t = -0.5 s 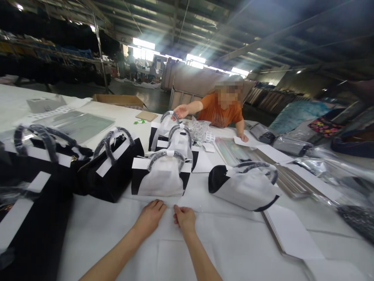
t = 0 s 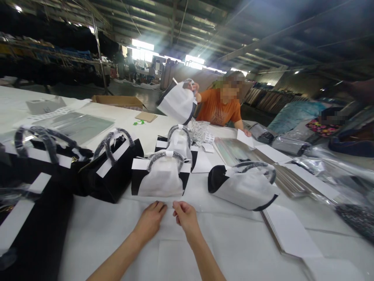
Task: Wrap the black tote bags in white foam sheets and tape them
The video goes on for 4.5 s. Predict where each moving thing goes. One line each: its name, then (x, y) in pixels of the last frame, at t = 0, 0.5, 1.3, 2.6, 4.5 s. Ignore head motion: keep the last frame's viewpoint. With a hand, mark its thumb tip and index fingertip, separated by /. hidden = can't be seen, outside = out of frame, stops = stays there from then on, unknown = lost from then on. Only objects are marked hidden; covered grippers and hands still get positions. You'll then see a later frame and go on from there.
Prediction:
left hand: (157, 215)/(168, 209) (156, 213)/(170, 202) (173, 209)/(173, 202) outside (140, 184)/(133, 174)

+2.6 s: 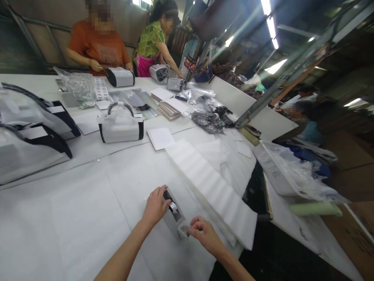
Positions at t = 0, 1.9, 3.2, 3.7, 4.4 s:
left hand: (168, 198)/(166, 185) outside (3, 181)/(14, 172) (17, 180)/(12, 173) (70, 190)/(61, 176)
right hand: (189, 227)/(193, 236) (23, 177)/(33, 180) (18, 179)/(23, 176) (16, 184)/(19, 176) (178, 203)/(179, 205)

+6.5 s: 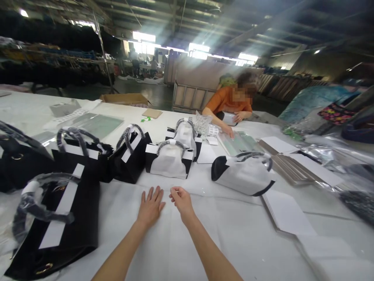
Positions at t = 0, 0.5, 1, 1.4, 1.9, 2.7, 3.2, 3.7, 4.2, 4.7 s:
left hand: (163, 202)/(164, 190) (163, 191)/(168, 181) (166, 189)/(167, 183) (173, 205)/(169, 186) (214, 238)/(208, 217) outside (194, 205)/(192, 193) (189, 205)/(190, 195) (188, 196)/(192, 190) (193, 196)/(192, 189)
right hand: (171, 187)/(170, 189) (167, 184)/(166, 190) (165, 194)/(165, 196) outside unknown

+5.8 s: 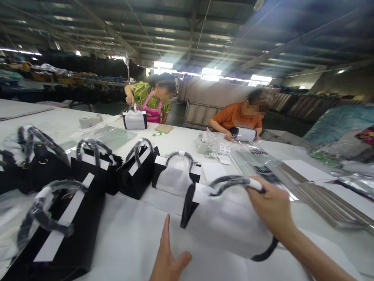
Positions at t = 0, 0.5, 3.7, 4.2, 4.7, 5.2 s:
black tote bag wrapped in white foam: (229, 220) (186, 200) (174, 192) stops
left hand: (180, 243)/(164, 215) (172, 210)/(156, 196) unknown
right hand: (246, 180)/(241, 179) (193, 171)/(192, 171) unknown

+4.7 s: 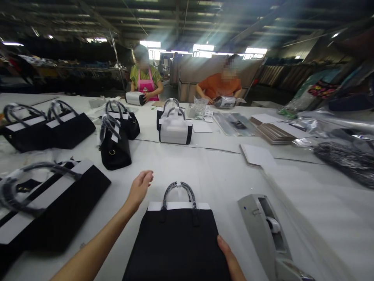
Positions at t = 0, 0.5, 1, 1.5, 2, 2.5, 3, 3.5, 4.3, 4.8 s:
black tote bag: (177, 244) (175, 258) (184, 258) (184, 229) (183, 230) (183, 224) (184, 231) (182, 229) (188, 219) (189, 211)
white foam sheet: (188, 176) (188, 176) (188, 176) (188, 176) (183, 184) (186, 193) (183, 195) (189, 195) (189, 196) (192, 199)
left hand: (151, 178)/(156, 183) outside/(184, 263) (186, 263)/(192, 246) (181, 201)/(184, 205) (185, 197)/(185, 187) (187, 200)/(188, 196) (182, 195)/(188, 193) (180, 183)/(184, 184) (185, 185)/(186, 184) (188, 187)/(189, 188)
right hand: (218, 232)/(199, 231) (216, 241)/(199, 234) (223, 221)/(212, 218) (191, 170)/(197, 161) (191, 186)/(187, 184) (191, 199)/(188, 201) (195, 200)/(190, 197) (183, 217)/(185, 216) (203, 199)/(205, 207) (212, 209)/(208, 210)

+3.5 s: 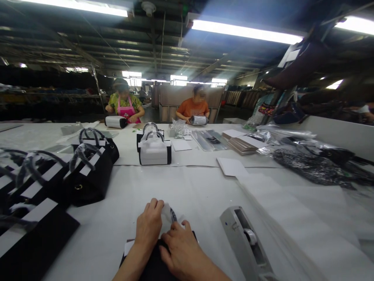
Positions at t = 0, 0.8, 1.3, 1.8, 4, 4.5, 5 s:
black tote bag: (161, 264) (165, 249) (167, 239) (167, 244) hidden hidden (163, 263)
white foam sheet: (167, 220) (167, 223) (170, 225) (172, 224) hidden hidden (163, 254)
left hand: (157, 209)/(162, 208) (162, 209)/(164, 209) (165, 212)/(167, 213) (169, 218)/(169, 212) unknown
right hand: (160, 248)/(163, 247) (182, 222)/(186, 230) (191, 232)/(187, 233) (192, 233)/(190, 220) unknown

